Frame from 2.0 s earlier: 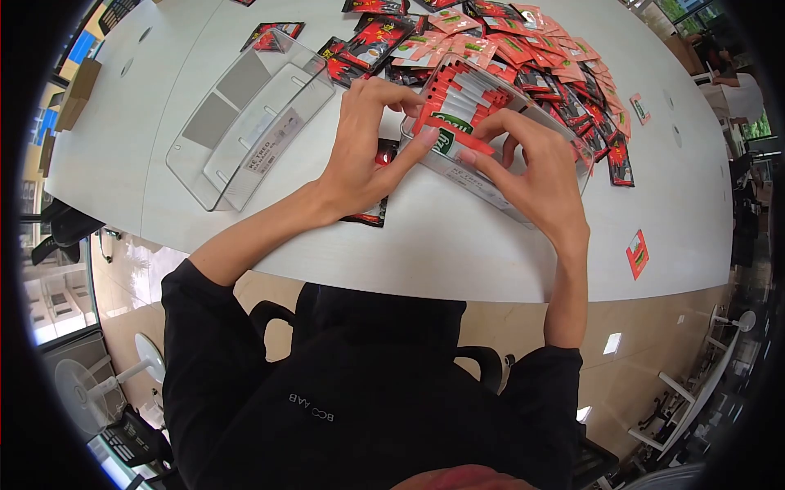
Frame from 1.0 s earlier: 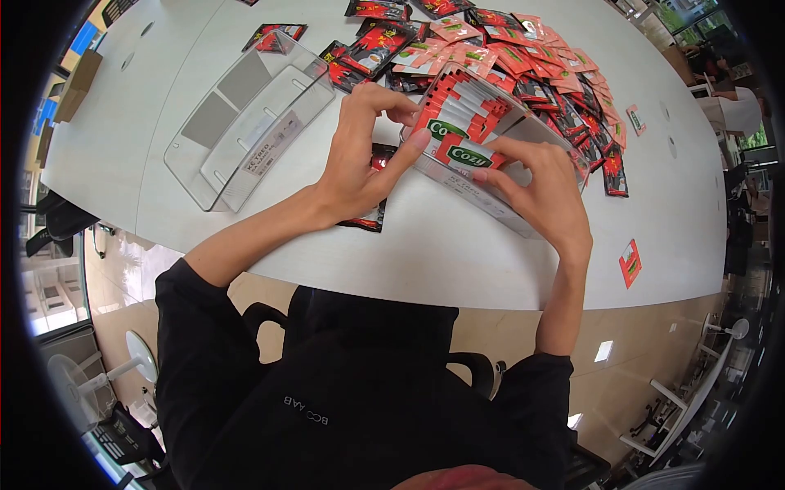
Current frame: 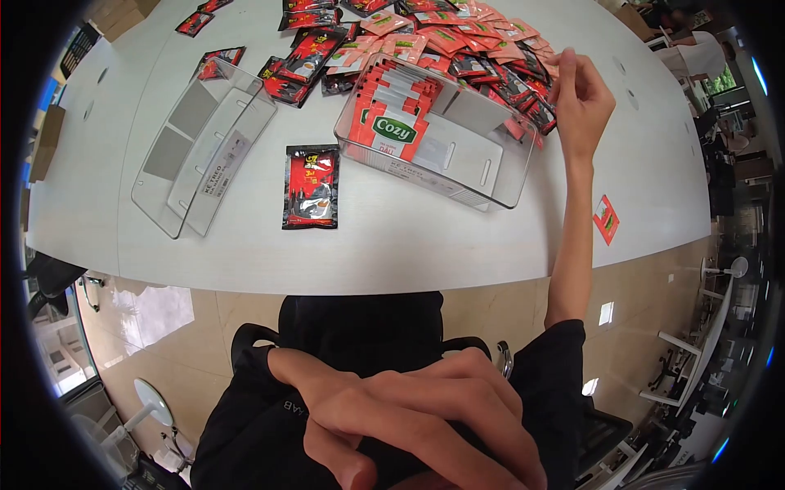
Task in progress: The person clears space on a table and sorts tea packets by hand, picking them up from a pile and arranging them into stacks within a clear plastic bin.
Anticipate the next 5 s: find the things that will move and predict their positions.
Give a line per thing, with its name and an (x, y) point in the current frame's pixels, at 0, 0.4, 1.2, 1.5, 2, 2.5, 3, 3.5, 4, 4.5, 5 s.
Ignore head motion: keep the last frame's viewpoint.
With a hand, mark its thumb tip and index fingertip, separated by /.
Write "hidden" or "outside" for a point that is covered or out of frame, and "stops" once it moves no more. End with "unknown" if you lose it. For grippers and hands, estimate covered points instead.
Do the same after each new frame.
red Cozy tea packet: (392, 132) (392, 132) (392, 132) (392, 132) (392, 132) (392, 132) (392, 132) (392, 132) (378, 130) stops
left hand: (327, 468)/(510, 487) (332, 460)/outside (340, 438)/(484, 469) (336, 435)/(482, 472) (337, 437)/(467, 473) (338, 434)/(433, 477) (383, 234)/(369, 213) (333, 104)/(328, 118) (352, 127)/(330, 134) stops
right hand: (561, 51)/(546, 64) (600, 79)/(583, 85) (618, 89)/(599, 93) (616, 91)/(599, 94) (615, 91)/(595, 93) (607, 89)/(589, 92) (538, 91)/(534, 94) (445, 161)/(443, 159) (415, 158)/(407, 154) (406, 153)/(384, 146) (467, 114)/(446, 94)

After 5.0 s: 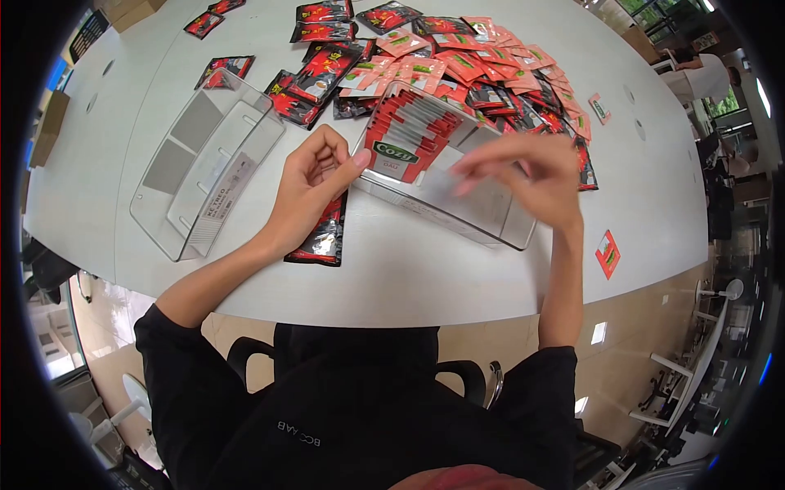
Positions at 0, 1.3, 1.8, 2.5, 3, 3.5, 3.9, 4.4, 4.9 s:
pink Cozy tea packet: hidden hidden hidden (557, 133) (578, 114) (576, 124) (569, 122) (556, 131) (550, 88)
right hand: (490, 162)/(471, 139) (583, 143)/(601, 128) (582, 124)/(588, 106) (579, 143)/(568, 122) (595, 132)/(588, 104) (587, 122)/(589, 112) (570, 121)/(586, 106) (567, 123)/(577, 121) (561, 85)/(557, 97)

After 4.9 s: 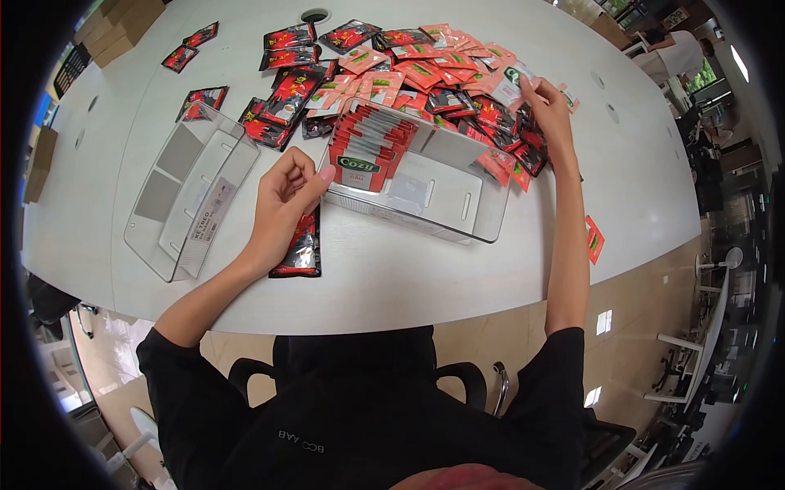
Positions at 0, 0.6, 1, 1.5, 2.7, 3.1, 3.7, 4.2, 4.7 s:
pink Cozy tea packet: (509, 83) (524, 105) (528, 105) (509, 115) (495, 121) (502, 120) (500, 126) (497, 114) (458, 145)
right hand: (519, 79)/(517, 91) (532, 96)/(535, 105) (536, 97)/(538, 106) (515, 116)/(526, 113) (485, 135)/(498, 97) (489, 135)/(505, 95) (510, 122)/(514, 110) (512, 125)/(525, 122) (477, 154)/(487, 153)

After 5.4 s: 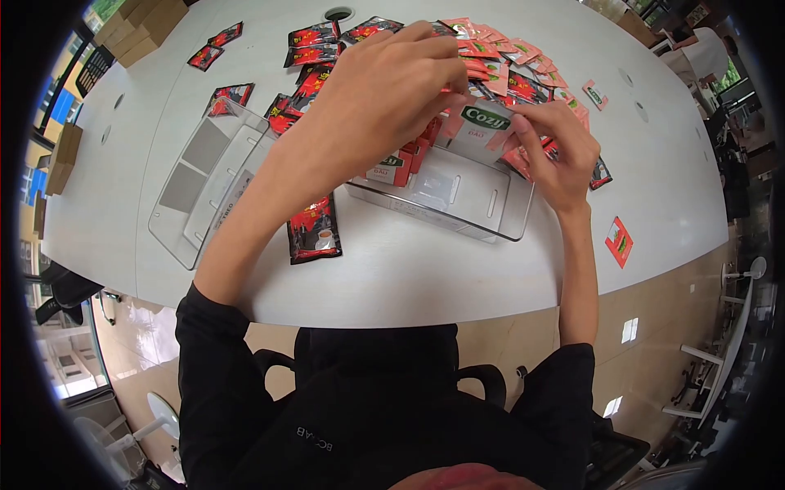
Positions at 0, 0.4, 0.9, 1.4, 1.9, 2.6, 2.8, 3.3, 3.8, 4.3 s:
pink Cozy tea packet: (480, 127) (516, 97) (471, 130) (479, 133) (458, 147) stops
pink Cozy tea packets: hidden hidden hidden hidden hidden hidden hidden (355, 100) (370, 93) (386, 49)
left hand: (453, 104)/(447, 87) (485, 83)/(499, 70) (459, 104)/(456, 91) (478, 118)/(466, 104) (443, 120)/(441, 108) (394, 71)/(396, 62) (377, 92)/(393, 79) (337, 122)/(375, 77) (352, 104)/(369, 87) (356, 58)/(382, 32)
right hand: (511, 121)/(512, 112) (533, 119)/(542, 110) (515, 129)/(517, 117) (524, 137)/(530, 125) (496, 139)/(499, 127) (513, 119)/(513, 103) (521, 112)/(520, 99) (517, 116)/(516, 102) (510, 121)/(510, 106) (510, 121)/(510, 106)

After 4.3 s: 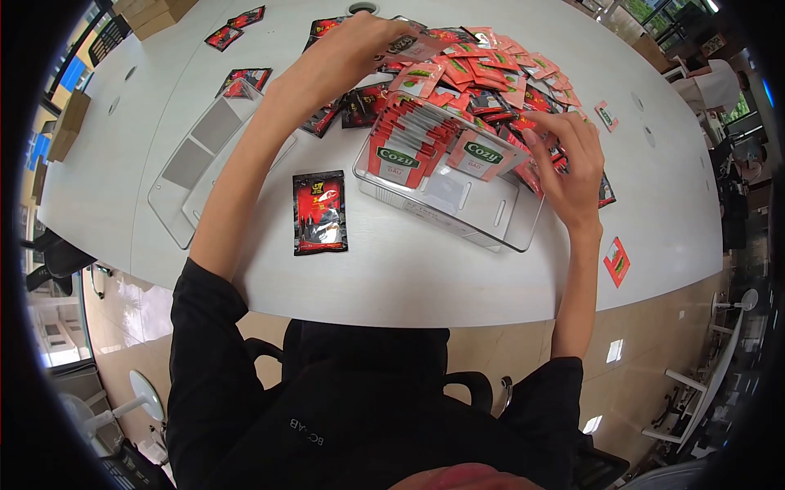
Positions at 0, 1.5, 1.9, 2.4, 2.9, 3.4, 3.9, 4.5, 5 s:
pink Cozy tea packets: (412, 49) (535, 129) (519, 133) (495, 145) (488, 152) (482, 168) stops
pink Cozy tea packet: (417, 81) hidden hidden hidden hidden hidden hidden (419, 77) (397, 54)
left hand: (381, 54)/(410, 31) (491, 114)/(491, 102) (481, 135)/(484, 113) (480, 125)/(468, 110) (466, 147)/(481, 122) (464, 144)/(478, 122) (475, 132)/(491, 92) (432, 100)/(414, 44) (397, 61)/(395, 37)
right hand: (528, 134)/(529, 119) (525, 136)/(546, 111) (531, 131)/(541, 128) (514, 141)/(522, 109) (517, 144)/(513, 132) (504, 162)/(518, 163) (516, 145)/(528, 122) (550, 123)/(552, 117) (544, 126)/(546, 119)

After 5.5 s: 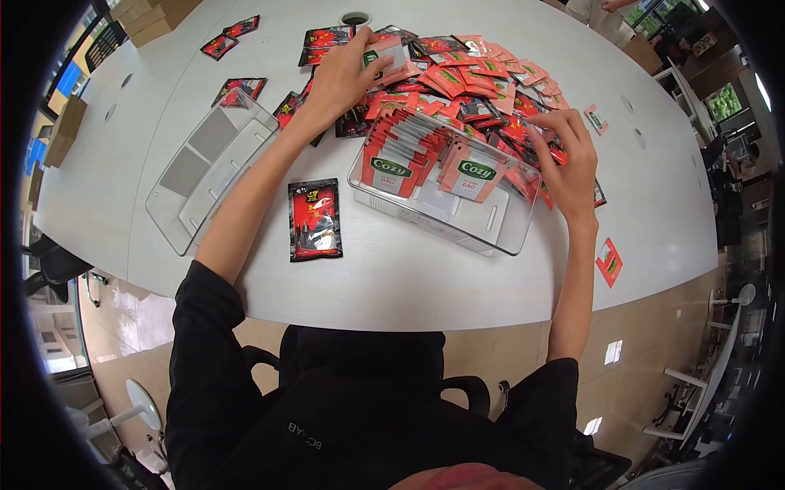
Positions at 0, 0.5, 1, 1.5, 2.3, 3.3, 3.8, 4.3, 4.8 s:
pink Cozy tea packet: (386, 59) (399, 77) (399, 80) (385, 28) (468, 79) (502, 149) (512, 151) (513, 141) (485, 169)
pink Cozy tea packet: hidden hidden hidden (418, 42) (525, 120) (511, 148) (515, 149) (515, 138) (488, 167)
left hand: (392, 69)/(371, 47) (406, 96)/(394, 61) (405, 93)/(395, 58) (401, 33)/(404, 5) (469, 90)/(471, 75) (485, 139)/(543, 84) (499, 147)/(494, 123) (494, 133)/(502, 94) (472, 157)/(469, 142)
right hand: (534, 132)/(536, 124) (532, 132)/(533, 122) (532, 133)/(533, 121) (541, 131)/(541, 120) (535, 141)/(544, 131) (517, 151)/(528, 142) (523, 148)/(553, 128) (533, 141)/(564, 120) (512, 159)/(522, 152)

